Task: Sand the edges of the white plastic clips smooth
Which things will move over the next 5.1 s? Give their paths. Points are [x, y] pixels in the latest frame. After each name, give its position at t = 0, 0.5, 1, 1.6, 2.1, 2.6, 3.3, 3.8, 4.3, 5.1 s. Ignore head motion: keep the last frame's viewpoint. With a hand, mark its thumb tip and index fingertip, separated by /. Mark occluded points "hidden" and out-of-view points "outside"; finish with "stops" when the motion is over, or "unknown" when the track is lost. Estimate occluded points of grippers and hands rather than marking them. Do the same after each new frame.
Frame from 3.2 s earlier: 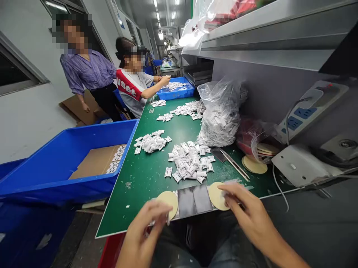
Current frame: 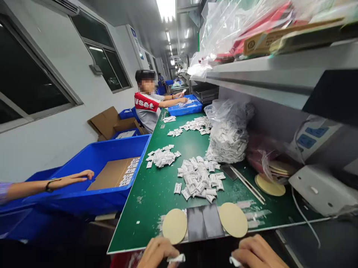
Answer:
small white plastic clip: [177, 259] [167, 226] [164, 209] [172, 214] [197, 238] [193, 218] [182, 204] [179, 193] hidden hidden
small white plastic clip: [235, 261] hidden hidden [234, 206] hidden hidden [218, 195] [211, 194] hidden hidden
left hand: [178, 238]/[176, 245] [164, 228]/[162, 220] [167, 212]/[171, 204] [173, 206]/[175, 205] [197, 242]/[196, 231] [188, 211]/[187, 206] [188, 207]/[187, 205] [185, 190]/[184, 188] [171, 168]/[168, 165] [154, 162]/[151, 160]

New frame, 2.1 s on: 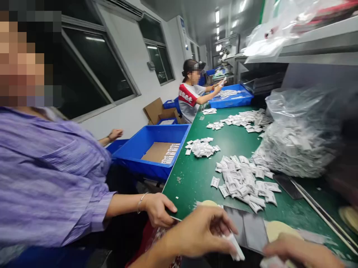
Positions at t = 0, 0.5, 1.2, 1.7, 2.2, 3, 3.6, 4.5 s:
small white plastic clip: [235, 247] [230, 223] [218, 204] [216, 192] hidden hidden hidden hidden
small white plastic clip: hidden hidden [266, 213] [257, 208] hidden hidden hidden hidden
small white plastic clip: hidden hidden hidden hidden hidden hidden [202, 170] [210, 220]
small white plastic clip: hidden hidden hidden hidden hidden [217, 149] [291, 232] [282, 245]
left hand: [236, 252]/[233, 239] [225, 215]/[223, 209] [225, 210]/[223, 208] [223, 191]/[221, 189] [207, 165]/[205, 161] [191, 155]/[188, 152] [200, 171]/[202, 168] [205, 232]/[207, 241]

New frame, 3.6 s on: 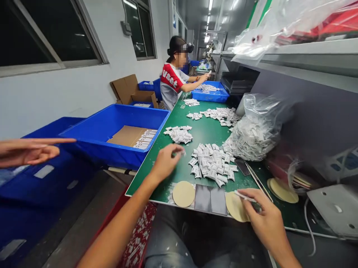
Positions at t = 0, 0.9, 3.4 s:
small white plastic clip: [182, 153] [186, 195] [195, 202]
small white plastic clip: [244, 197] [237, 206] [231, 206]
left hand: [181, 153]/[182, 151] [181, 205]/[182, 212] [198, 205]/[204, 208]
right hand: [241, 199]/[240, 193] [251, 220]/[239, 215] [227, 210]/[223, 203]

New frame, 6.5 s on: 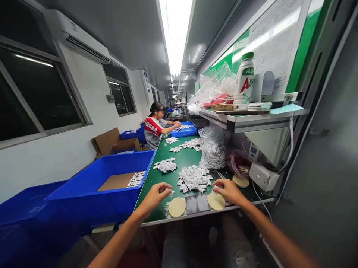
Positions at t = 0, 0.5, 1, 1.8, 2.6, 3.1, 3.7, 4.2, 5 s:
small white plastic clip: [171, 192] [177, 201] [177, 208] [189, 198] [186, 195] [182, 176] hidden hidden hidden
small white plastic clip: [215, 189] [213, 198] [215, 213] [202, 196] [211, 189] [196, 177] hidden hidden hidden
left hand: [174, 190]/[173, 190] [179, 194]/[177, 191] [180, 205]/[177, 201] [190, 190]/[187, 190] [188, 196]/[186, 196] [185, 172]/[185, 174] [171, 164]/[169, 161] [179, 157]/[176, 155] [176, 155]/[174, 153]
right hand: [213, 190]/[213, 185] [211, 189]/[212, 183] [213, 205]/[213, 198] [203, 190]/[203, 189] [209, 192]/[208, 194] [196, 177]/[193, 174] [225, 182]/[227, 182] [223, 184]/[223, 184] [222, 180]/[222, 183]

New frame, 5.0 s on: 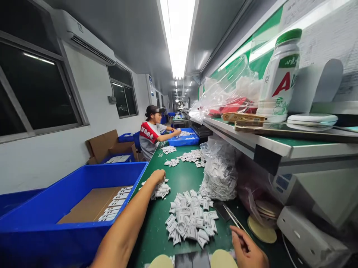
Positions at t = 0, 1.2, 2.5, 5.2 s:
small white plastic clip: hidden outside [150, 265] [130, 265]
left hand: [169, 172]/[168, 168] outside outside/[153, 266] [142, 252]/[141, 240]
right hand: [233, 229]/[231, 228] outside outside [236, 237]/[241, 229]

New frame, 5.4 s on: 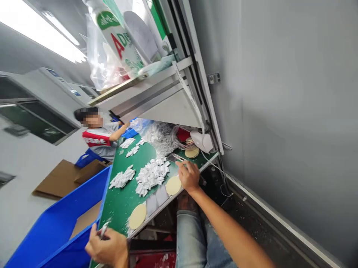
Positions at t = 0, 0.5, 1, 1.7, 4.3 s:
small white plastic clip: [104, 230] [106, 228] [106, 229] [113, 223] [147, 222]
small white plastic clip: hidden hidden hidden [167, 183] [165, 209]
left hand: [111, 223]/[108, 215] [109, 224]/[97, 227] [111, 222]/[104, 223] [114, 226]/[112, 223] [142, 214]/[146, 214]
right hand: [178, 169]/[179, 162] [178, 170]/[179, 164] [181, 169]/[181, 164] [171, 180]/[169, 181] [166, 194]/[163, 195]

